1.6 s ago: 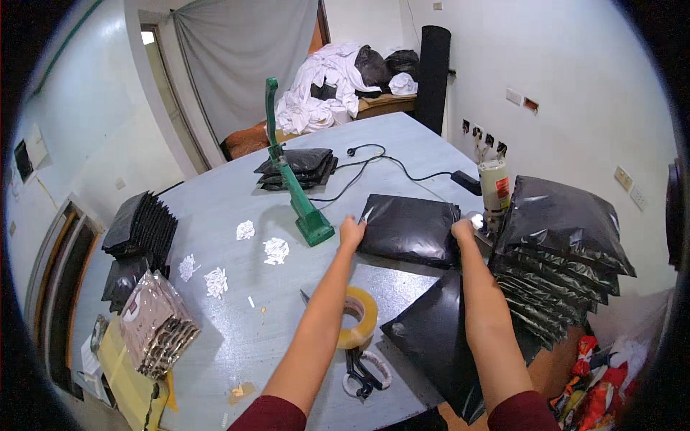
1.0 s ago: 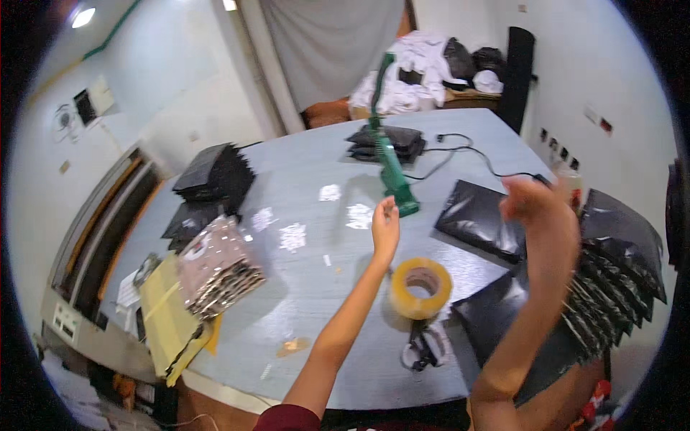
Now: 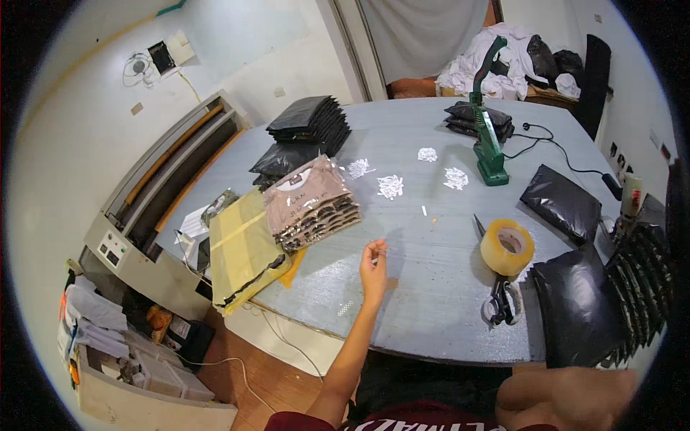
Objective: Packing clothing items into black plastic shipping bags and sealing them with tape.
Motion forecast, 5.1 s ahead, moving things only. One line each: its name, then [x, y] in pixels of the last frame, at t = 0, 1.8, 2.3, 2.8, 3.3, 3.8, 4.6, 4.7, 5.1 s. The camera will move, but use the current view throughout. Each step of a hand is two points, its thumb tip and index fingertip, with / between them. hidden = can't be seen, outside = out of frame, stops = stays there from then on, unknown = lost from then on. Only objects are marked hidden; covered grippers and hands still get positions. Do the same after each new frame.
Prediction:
roll of yellowish packing tape: [507, 247] [438, 312] [439, 316] [441, 327] [440, 290] [439, 290] [438, 296] stops
left hand: [375, 253]/[375, 244] [384, 415]/[367, 402] [423, 382]/[416, 336] [442, 339]/[422, 293] [430, 319]/[423, 296] [432, 308]/[421, 290] [428, 311]/[421, 289] [431, 314]/[423, 290] [433, 311]/[433, 303]

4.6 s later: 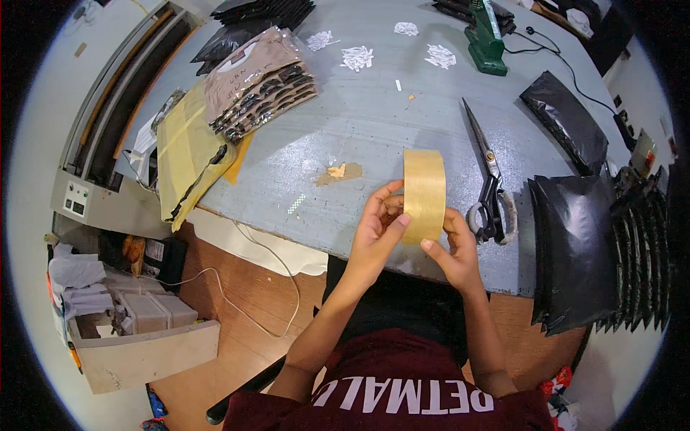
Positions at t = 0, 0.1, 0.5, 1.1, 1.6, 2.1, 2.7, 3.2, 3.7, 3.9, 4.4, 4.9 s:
roll of yellowish packing tape: [424, 197] [423, 194] [425, 199] [424, 221] [415, 248] [415, 246] [412, 260] [412, 266] [398, 250] [389, 240] [340, 184] [390, 116]
left hand: [409, 216]/[402, 183] [412, 220]/[404, 186] [415, 216]/[416, 205] [406, 223]/[416, 216] [396, 242]/[410, 233] [397, 241]/[411, 230] [404, 297]/[399, 260] [413, 317]/[412, 269] [376, 266]/[393, 241] [345, 208]/[388, 202] [309, 189]/[372, 127] [262, 29]/[396, 5]
right hand: [423, 242]/[429, 214] [424, 233]/[429, 204] [431, 230]/[435, 201] [409, 273]/[418, 233] [400, 291]/[398, 264] [416, 288]/[417, 258] [412, 287]/[420, 263] [424, 286]/[423, 261] [407, 301]/[419, 250] [401, 301]/[415, 250] [380, 281]/[376, 183] [447, 242]/[432, 84]

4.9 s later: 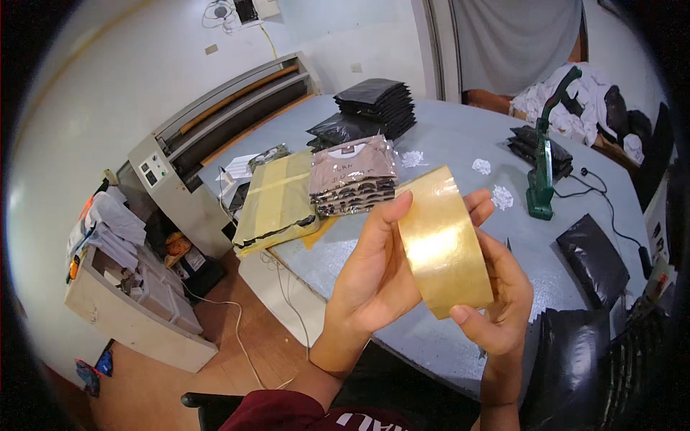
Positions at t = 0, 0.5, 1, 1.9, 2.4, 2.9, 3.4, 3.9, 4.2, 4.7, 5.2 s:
roll of yellowish packing tape: [444, 242] [466, 248] [490, 254] [483, 262] [477, 270] [477, 259] [467, 250] [467, 254] [466, 255] [466, 263] [474, 256]
left hand: [410, 191]/[464, 186] [466, 247]/[496, 199] [475, 229]/[504, 203] [459, 291]/[474, 235] [437, 311]/[471, 244] [433, 272]/[472, 229] [419, 208]/[461, 207] [409, 197]/[464, 202] [425, 219]/[467, 210] [422, 253]/[476, 224] [450, 245]/[459, 228]
right hand: [453, 309]/[469, 231] [470, 319]/[494, 231] [504, 315]/[504, 237] [526, 300]/[493, 238] [546, 301]/[500, 239] [547, 275]/[489, 226] [494, 312]/[498, 208] [493, 316]/[508, 206] [495, 305]/[509, 205] [494, 308]/[517, 215] [495, 263]/[509, 204]

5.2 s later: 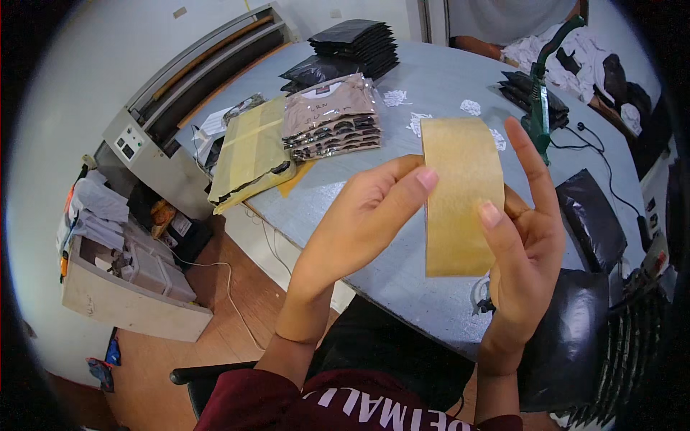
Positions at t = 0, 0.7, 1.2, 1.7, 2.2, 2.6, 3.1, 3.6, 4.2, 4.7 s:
roll of yellowish packing tape: [464, 197] [454, 192] [439, 177] [436, 169] [450, 167] [451, 169] [458, 169] [460, 173] stops
left hand: [432, 181]/[443, 163] [434, 238]/[431, 161] [423, 212]/[424, 150] [419, 203]/[421, 143] [421, 206]/[427, 138] [405, 217]/[416, 136] [404, 220]/[423, 139] [395, 228]/[424, 136] [414, 214]/[423, 136] [410, 217]/[423, 137]
right hand: [493, 208]/[507, 135] [498, 196]/[487, 138] [466, 239]/[486, 130] [457, 251]/[487, 127] [461, 241]/[501, 126] [477, 254]/[503, 124] [483, 265]/[512, 130] [487, 271]/[516, 128] [483, 266]/[515, 128] [493, 271]/[510, 128]

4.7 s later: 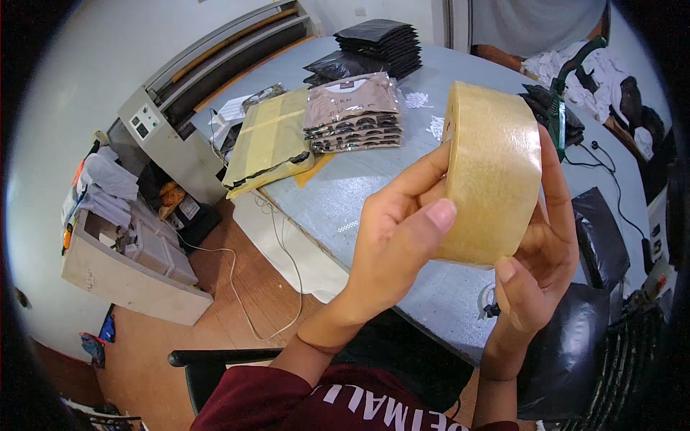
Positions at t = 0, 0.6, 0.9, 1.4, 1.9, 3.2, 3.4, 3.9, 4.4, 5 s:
roll of yellowish packing tape: [491, 173] [489, 171] [498, 181] [501, 191] [492, 194] [486, 196] [484, 196] [485, 194] [467, 212] [438, 203]
left hand: [447, 207]/[459, 136] [448, 206]/[456, 135] [484, 240]/[465, 146] [482, 275]/[466, 162] [481, 274]/[459, 162] [471, 273]/[461, 174] [470, 270]/[457, 174] [470, 275]/[456, 173] [444, 234]/[451, 178] [421, 231]/[420, 170]
right hand: [517, 263]/[535, 137] [506, 263]/[537, 140] [542, 248]/[540, 144] [537, 253]/[537, 160] [536, 250]/[537, 158] [537, 239]/[528, 159] [533, 254]/[529, 160] [533, 249]/[526, 157] [496, 237]/[520, 178] [468, 238]/[482, 193]

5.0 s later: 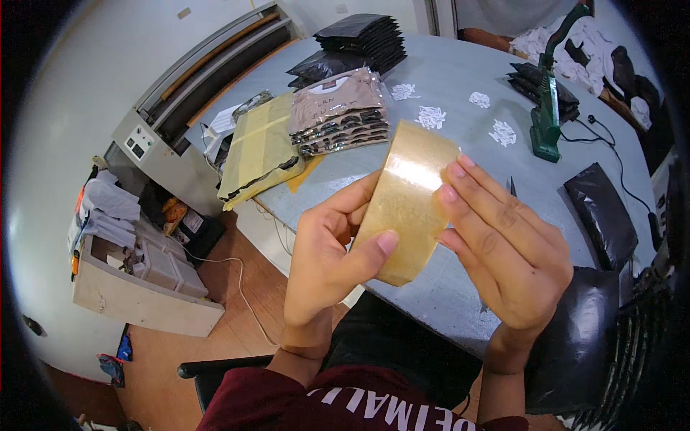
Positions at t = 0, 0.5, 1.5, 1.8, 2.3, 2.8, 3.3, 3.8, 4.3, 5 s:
roll of yellowish packing tape: [408, 203] [380, 207] [366, 200] [363, 195] [368, 196] [389, 212] [398, 202] [385, 166] [449, 184] [439, 172]
left hand: [390, 235]/[390, 168] [376, 235]/[371, 176] [366, 249]/[346, 181] [371, 251]/[340, 178] [366, 249]/[341, 179] [343, 253]/[375, 195] [247, 186]/[278, 156] [410, 236]/[382, 153] [447, 295]/[455, 202] [447, 276]/[441, 205]
right hand: [445, 237]/[453, 188] [424, 235]/[424, 193] [407, 250]/[417, 226] [400, 234]/[422, 220] [424, 210]/[437, 210] [457, 231]/[470, 146] [403, 235]/[457, 179] [436, 271]/[457, 144] [444, 276]/[485, 145] unknown

